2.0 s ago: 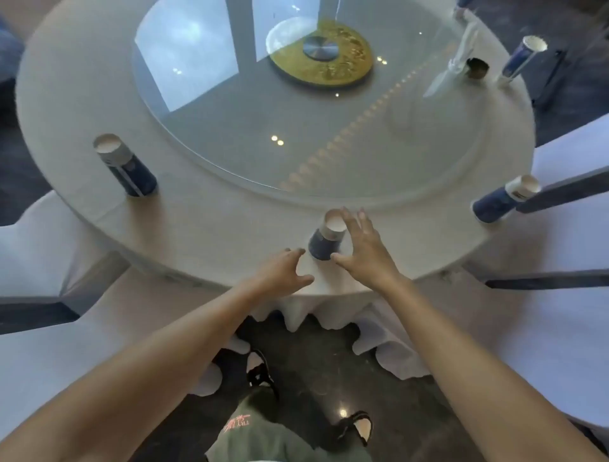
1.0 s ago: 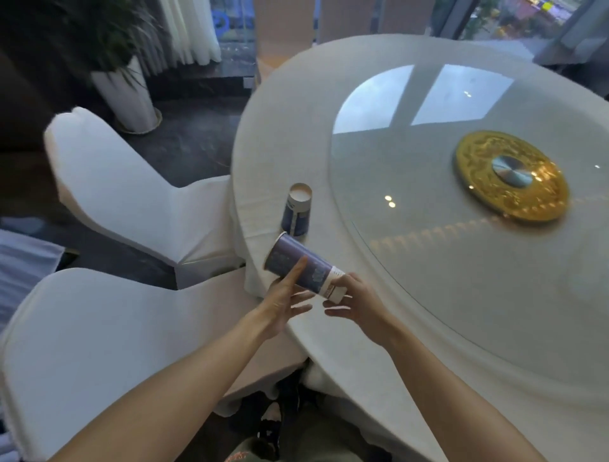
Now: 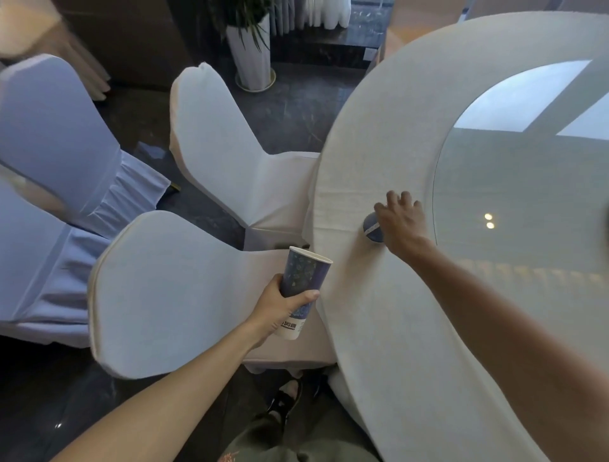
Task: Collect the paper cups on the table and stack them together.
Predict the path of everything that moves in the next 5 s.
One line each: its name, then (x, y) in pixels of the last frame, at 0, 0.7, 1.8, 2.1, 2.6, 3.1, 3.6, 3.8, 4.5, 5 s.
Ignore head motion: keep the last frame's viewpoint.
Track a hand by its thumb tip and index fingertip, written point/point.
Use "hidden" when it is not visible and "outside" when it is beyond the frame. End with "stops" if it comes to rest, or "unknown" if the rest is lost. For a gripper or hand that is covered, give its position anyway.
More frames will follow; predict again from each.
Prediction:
blue paper cup: (303, 291) (375, 330) outside outside outside outside outside outside outside hidden
blue paper cup: (375, 228) (483, 287) outside outside outside outside outside outside outside outside
left hand: (315, 291)/(299, 278) (381, 362)/(367, 322) outside outside outside outside outside outside outside outside
right hand: (392, 235)/(385, 210) (450, 316)/(457, 294) outside outside outside outside outside outside outside outside

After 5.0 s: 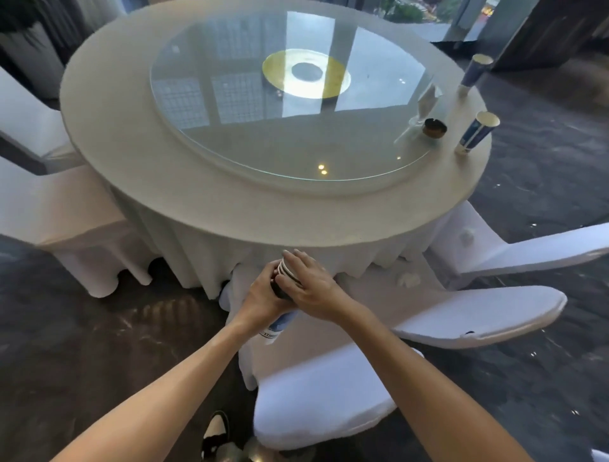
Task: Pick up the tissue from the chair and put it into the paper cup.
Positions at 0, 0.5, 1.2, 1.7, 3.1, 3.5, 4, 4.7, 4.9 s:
blue paper cup: (285, 272) (307, 301) (298, 303) (311, 295) (444, 275) (427, 263) (402, 268) (423, 265) (448, 254)
blue paper cup: (277, 319) (300, 315) (291, 313) (305, 304) (445, 288) (427, 272) (403, 277) (424, 274) (450, 263)
crumpled white tissue: (321, 289) (321, 289) (320, 310) (327, 282) hidden hidden hidden hidden hidden
crumpled white tissue: (408, 280) (408, 280) (408, 280) (408, 280) (408, 280) (408, 280) (408, 280) (436, 260) (461, 231)
left hand: (305, 302)/(294, 268) (321, 322)/(298, 295) (308, 316)/(288, 299) (322, 310)/(303, 288) (462, 293)/(432, 265) (442, 279)/(417, 258) (417, 278)/(391, 264) (437, 277)/(413, 262) (462, 268)/(437, 249)
right hand: (280, 275)/(286, 250) (335, 289)/(331, 271) (327, 310)/(317, 303) (325, 281)/(327, 282) (465, 264)/(454, 248) (452, 266)/(441, 246) (418, 282)/(403, 264) (441, 260)/(439, 261) (466, 231)/(465, 233)

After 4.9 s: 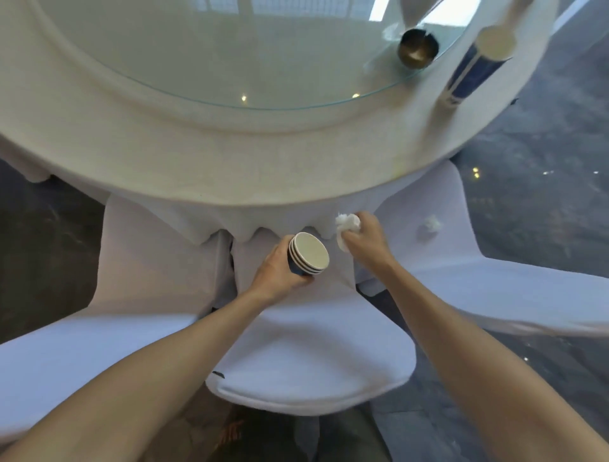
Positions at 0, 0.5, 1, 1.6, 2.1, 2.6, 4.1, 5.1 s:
blue paper cup: (309, 253) (400, 257) (465, 255) (466, 193) (440, 190) (418, 212) (602, 189) outside
blue paper cup: (297, 267) (386, 272) (451, 272) (452, 208) (433, 205) (413, 224) (587, 212) outside
crumpled white tissue: (346, 227) (412, 238) (472, 255) (461, 202) (436, 198) (415, 218) hidden hidden
left hand: (314, 280)/(301, 242) (419, 292)/(397, 240) (485, 289)/(463, 239) (474, 221)/(449, 182) (454, 210)/(428, 184) (426, 229)/(409, 208) outside/(582, 177) outside/(601, 133)
right hand: (349, 230)/(350, 232) (427, 251)/(419, 226) (491, 259)/(478, 260) (502, 176)/(490, 176) (461, 205)/(456, 176) (436, 234)/(422, 218) outside outside

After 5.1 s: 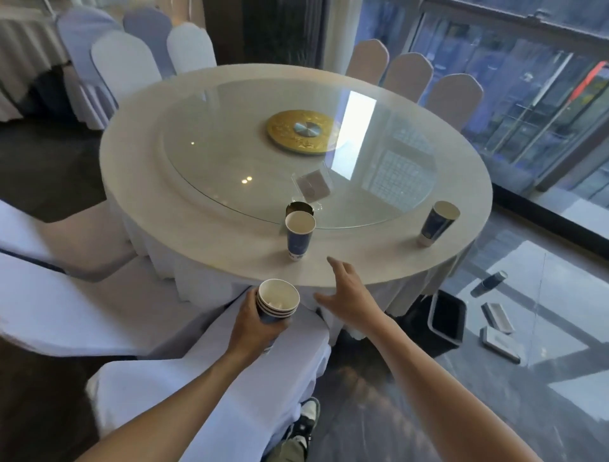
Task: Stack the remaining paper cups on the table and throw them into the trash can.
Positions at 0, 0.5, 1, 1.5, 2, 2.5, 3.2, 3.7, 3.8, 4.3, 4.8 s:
blue paper cup: (278, 297) (285, 260) (290, 257) (340, 201) (418, 177) (433, 210) (421, 168) (493, 159) (513, 171) (554, 228) (538, 251)
blue paper cup: (271, 318) (281, 275) (285, 269) (345, 224) (427, 203) hidden hidden hidden hidden hidden hidden
blue paper cup: (299, 234) (297, 231) (299, 239) (373, 243) (417, 261) (419, 252) (413, 205) (480, 200) (497, 210) hidden hidden
blue paper cup: (437, 224) (437, 224) (437, 224) (437, 224) (437, 224) (437, 224) (432, 222) (479, 236) (487, 239) (532, 262) (519, 278)
crumpled white tissue: hidden hidden hidden hidden hidden hidden hidden hidden hidden (540, 238) (524, 262)
left hand: (292, 321)/(268, 290) (299, 276)/(274, 258) (303, 270)/(278, 255) (360, 209)/(330, 201) (439, 189)/(404, 179) (449, 224)/(424, 212) (438, 175)/(411, 171) (511, 168)/(483, 164) (529, 180)/(501, 175) (573, 240)/(548, 222) (557, 264)/(532, 246)
right hand: (314, 294)/(330, 257) (297, 234)/(298, 198) (303, 240)/(297, 217) (376, 235)/(377, 212) (425, 242)/(424, 214) (432, 235)/(437, 204) (432, 218)/(448, 206) (479, 222)/(494, 214) (491, 223)/(506, 216) (547, 243)/(556, 234) (554, 258)/(543, 260)

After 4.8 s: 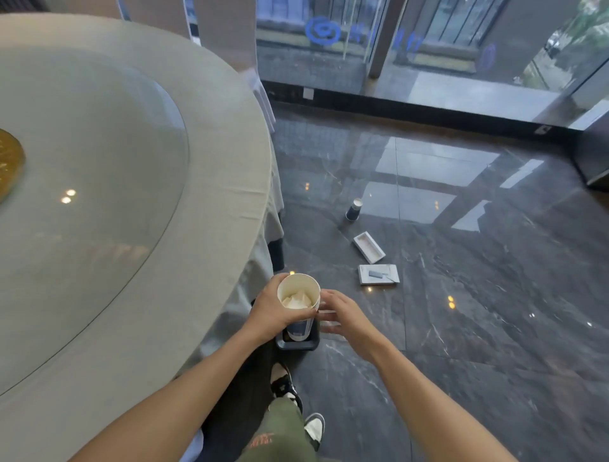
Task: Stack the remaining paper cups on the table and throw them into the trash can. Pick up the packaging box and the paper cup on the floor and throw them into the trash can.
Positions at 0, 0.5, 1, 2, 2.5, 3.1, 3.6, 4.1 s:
blue paper cup: (299, 293) (306, 324) (297, 342) hidden hidden hidden hidden hidden
crumpled white tissue: (298, 300) (304, 311) (298, 325) hidden hidden hidden hidden hidden
left hand: (319, 313)/(296, 279) (299, 308)/(293, 301) (292, 328)/(293, 323) (321, 292)/(313, 288) (409, 237)/(387, 226) (411, 215)/(386, 195) (387, 247)/(377, 244) (374, 280)/(370, 268)
right hand: (318, 298)/(312, 296) (316, 307)/(312, 305) (309, 321)/(305, 319) (351, 291)/(348, 291) (428, 247)/(423, 237) (418, 216)/(423, 198) (392, 228)/(398, 215) (377, 250)/(378, 248)

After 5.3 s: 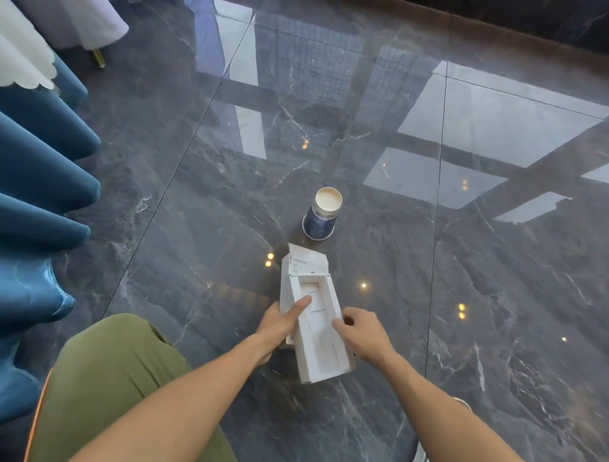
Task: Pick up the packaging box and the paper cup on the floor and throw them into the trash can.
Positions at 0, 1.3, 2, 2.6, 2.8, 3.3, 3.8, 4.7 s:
blue paper cup: (323, 213) (345, 298) hidden hidden hidden hidden hidden hidden
white printed packaging box: (299, 271) (260, 323) hidden hidden hidden hidden hidden hidden
white inner box tray: (320, 327) (324, 421) hidden hidden hidden hidden hidden hidden
left hand: (309, 297)/(299, 304) (297, 380)/(269, 390) unknown
right hand: (337, 320)/(351, 331) (369, 329)/(392, 316) unknown

